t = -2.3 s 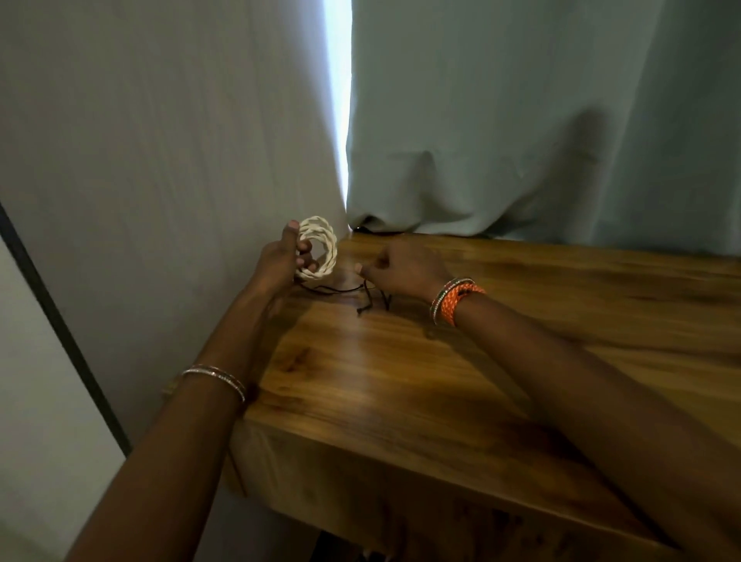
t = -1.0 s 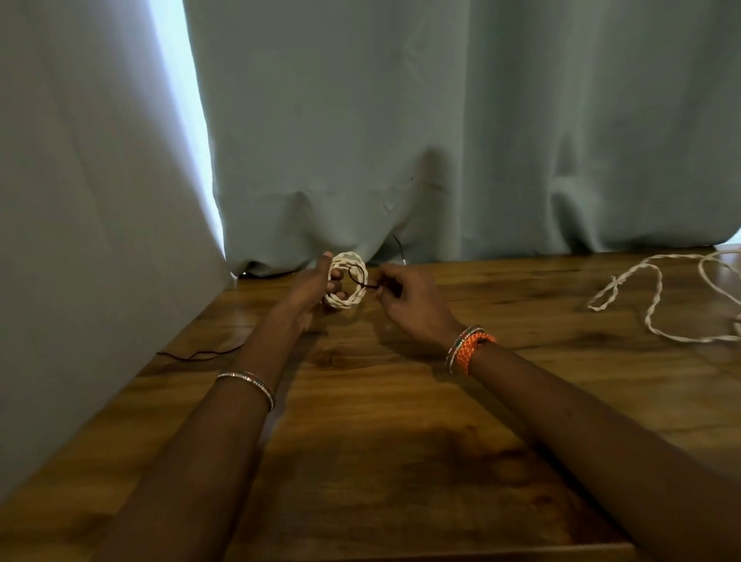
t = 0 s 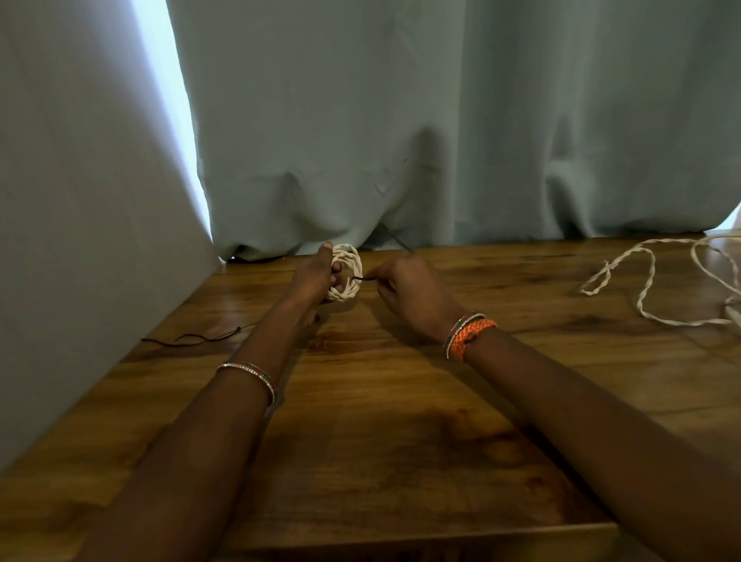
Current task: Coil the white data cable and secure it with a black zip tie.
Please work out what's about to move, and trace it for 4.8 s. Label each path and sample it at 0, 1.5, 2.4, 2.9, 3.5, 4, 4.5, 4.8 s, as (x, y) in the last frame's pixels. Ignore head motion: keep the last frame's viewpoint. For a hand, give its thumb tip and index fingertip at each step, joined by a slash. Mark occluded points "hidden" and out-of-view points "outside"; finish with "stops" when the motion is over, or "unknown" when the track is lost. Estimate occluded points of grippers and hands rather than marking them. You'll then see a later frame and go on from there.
coiled white data cable: (344, 272) (358, 281) (381, 250) (364, 265) (344, 259) (351, 249) (352, 261) (352, 261)
black zip tie: (368, 277) (376, 221) (373, 229) (355, 246) (347, 246) (349, 242) (350, 253) (348, 254)
left hand: (327, 241)/(339, 266) (349, 236)/(349, 257) (354, 194)/(354, 223) (333, 204)/(330, 234) (318, 209)/(320, 233) (322, 206)/(322, 227) (333, 215)/(330, 236) (329, 215)/(326, 239)
right hand: (377, 276)/(359, 268) (377, 263)/(366, 251) (375, 255)/(367, 248) (361, 274)/(358, 268) (349, 241)/(349, 246) (332, 250)/(327, 271) (344, 265)/(352, 265) (342, 268)/(353, 277)

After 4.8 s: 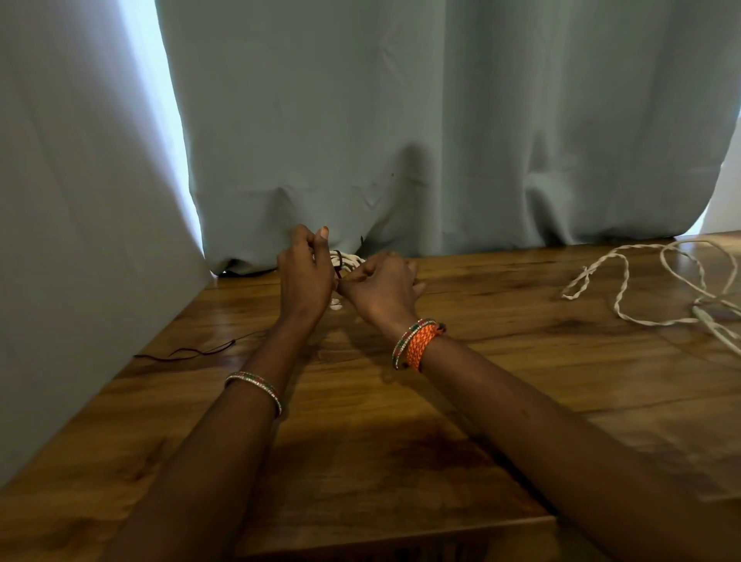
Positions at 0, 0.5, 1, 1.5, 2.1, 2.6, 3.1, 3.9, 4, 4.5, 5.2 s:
coiled white data cable: (344, 272) (341, 271) (338, 301) (369, 307) (373, 289) (364, 284) (352, 300) (331, 308) (331, 308) (330, 310) (338, 318)
black zip tie: (340, 265) (336, 266) (346, 272) (371, 269) (366, 260) (351, 270) (344, 285) (372, 222) (429, 186) (332, 278) (351, 294)
left hand: (321, 228)/(319, 251) (317, 221)/(312, 243) (335, 244)/(321, 261) (371, 244)/(362, 266) (361, 223)/(353, 243) (347, 220)/(338, 244) (328, 252)/(333, 257) (315, 249)/(319, 259) (315, 247)/(318, 259) (313, 245)/(314, 268) (327, 253)/(333, 273)
right hand: (335, 279)/(346, 287) (335, 276)/(349, 282) (358, 252)/(372, 270) (383, 236)/(383, 244) (348, 313)/(340, 318) (382, 278)/(378, 291) (345, 262)/(325, 241) (415, 216)/(408, 223) (408, 227)/(409, 233) (342, 280)/(348, 279) (346, 287)/(343, 290)

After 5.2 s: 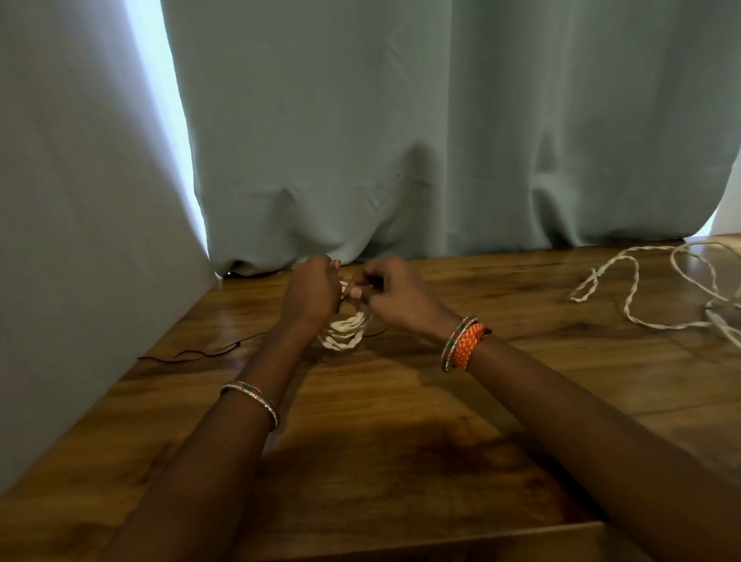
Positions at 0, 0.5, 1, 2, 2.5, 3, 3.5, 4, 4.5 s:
coiled white data cable: (344, 320) (343, 324) (346, 311) (352, 295) (360, 296) (367, 303) (352, 302) (390, 279) (386, 292)
black zip tie: (357, 297) (348, 299) (369, 266) (363, 272) (373, 244) (379, 257) (375, 274) (391, 247) (383, 274)
left hand: (332, 255)/(339, 275) (334, 260)/(336, 275) (340, 265)/(346, 278) (353, 253)/(359, 270) (365, 252)/(366, 270) (372, 252)/(373, 271) (353, 253)/(355, 273) (388, 224)/(388, 249) (384, 232)/(380, 252)
right hand: (352, 289)/(349, 292) (362, 336)/(358, 323) (357, 324)/(355, 311) (367, 276)/(360, 272) (389, 228)/(382, 230) (396, 238)/(391, 244) (382, 266)/(382, 270) (396, 251)/(386, 250) (385, 288)/(369, 286)

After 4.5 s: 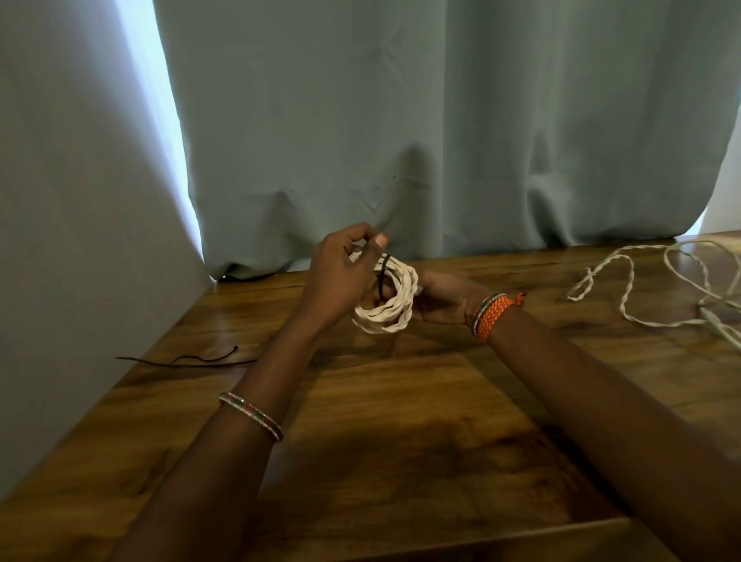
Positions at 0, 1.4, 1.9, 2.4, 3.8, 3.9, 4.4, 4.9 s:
coiled white data cable: (386, 293) (347, 280) (352, 290) (352, 300) (378, 301) (378, 303) (344, 296) (346, 307)
black zip tie: (382, 276) (342, 266) (348, 241) (316, 256) (378, 280) (378, 281) (342, 282) (352, 275)
left hand: (383, 233)/(380, 254) (326, 229)/(333, 248) (333, 237)/(340, 255) (332, 244)/(337, 264) (376, 243)/(374, 259) (375, 244)/(376, 260) (331, 238)/(331, 254) (339, 248)/(345, 262)
right hand: (385, 290)/(369, 288) (347, 262)/(345, 280) (366, 251)/(351, 246) (346, 283)/(342, 263) (372, 271)/(376, 288) (372, 271)/(375, 290) (353, 281)/(354, 267) (338, 285)/(344, 237)

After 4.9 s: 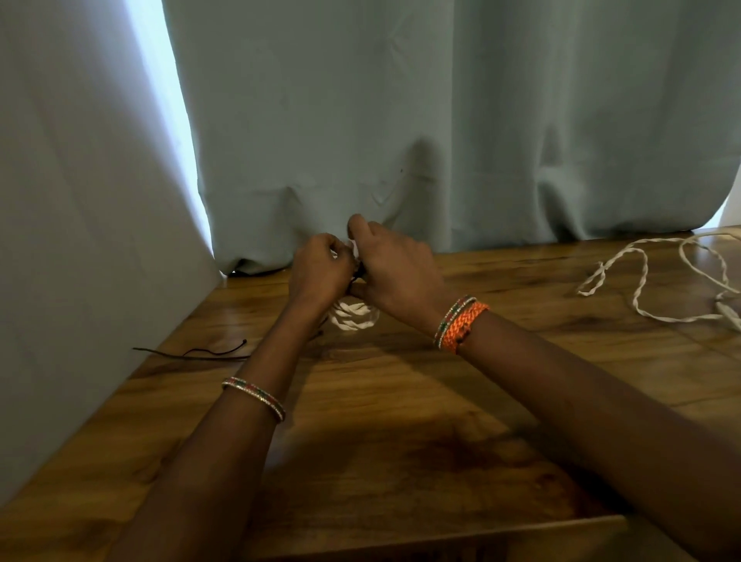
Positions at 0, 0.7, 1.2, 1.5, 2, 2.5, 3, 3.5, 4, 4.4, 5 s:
coiled white data cable: (352, 301) (367, 288) (390, 281) (389, 280) (381, 284) (378, 286) (384, 286) (374, 282) (347, 273) (341, 271) (339, 274)
black zip tie: (358, 270) (375, 240) (387, 231) (385, 233) (383, 249) (377, 251) (380, 250) (376, 251) (340, 252) stops
left hand: (345, 243)/(352, 257) (357, 228)/(362, 244) (373, 233)/(384, 234) (373, 234)/(380, 236) (361, 242)/(365, 245) (361, 243)/(365, 245) (366, 245)/(369, 246) (352, 238)/(358, 241) (311, 221)/(316, 231) (309, 219)/(313, 228) (307, 224)/(309, 229)
right hand: (344, 279)/(350, 232) (369, 238)/(371, 242) (386, 224)/(393, 214) (385, 220)/(384, 220) (388, 225)/(380, 231) (382, 223)/(380, 224) (382, 222)/(382, 226) (385, 229)/(384, 230) (356, 252)/(357, 253) (354, 256)/(353, 260) (356, 240)/(356, 241)

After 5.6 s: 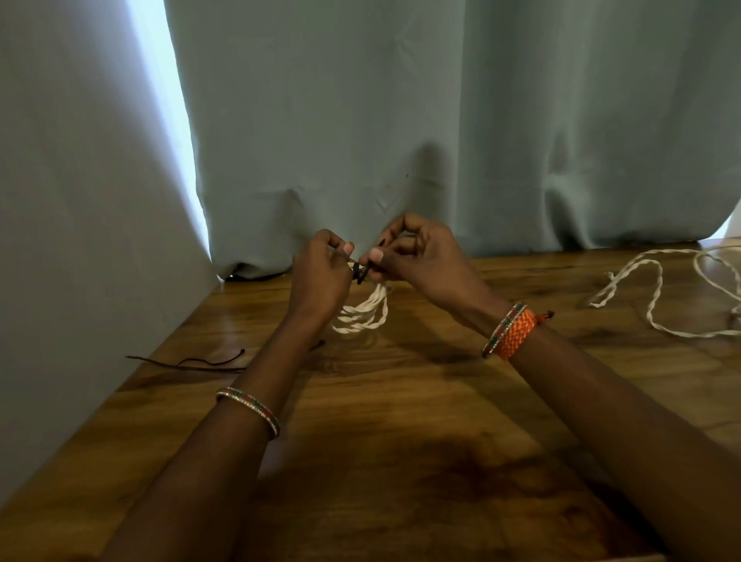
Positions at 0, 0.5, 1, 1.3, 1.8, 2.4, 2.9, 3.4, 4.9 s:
coiled white data cable: (360, 300) (359, 326) (360, 325) (355, 314) (363, 315) (367, 345) (371, 297) (376, 294) (378, 289)
black zip tie: (362, 270) (356, 293) (355, 284) (354, 278) (365, 285) (370, 274) (376, 265) (381, 266) (377, 256)
left hand: (345, 239)/(346, 248) (356, 284)/(364, 291) (363, 262)/(361, 270) (352, 253)/(353, 266) (354, 258)/(349, 269) (387, 296)/(391, 303) (360, 242)/(364, 252) (367, 245)/(373, 251) (372, 245)/(385, 250)
right hand: (372, 253)/(379, 248) (362, 307)/(359, 299) (351, 318)/(345, 315) (358, 289)/(357, 288) (368, 273)/(368, 257) (380, 307)/(374, 300) (376, 258)/(382, 255) (383, 257)/(389, 257) (383, 259)/(381, 269)

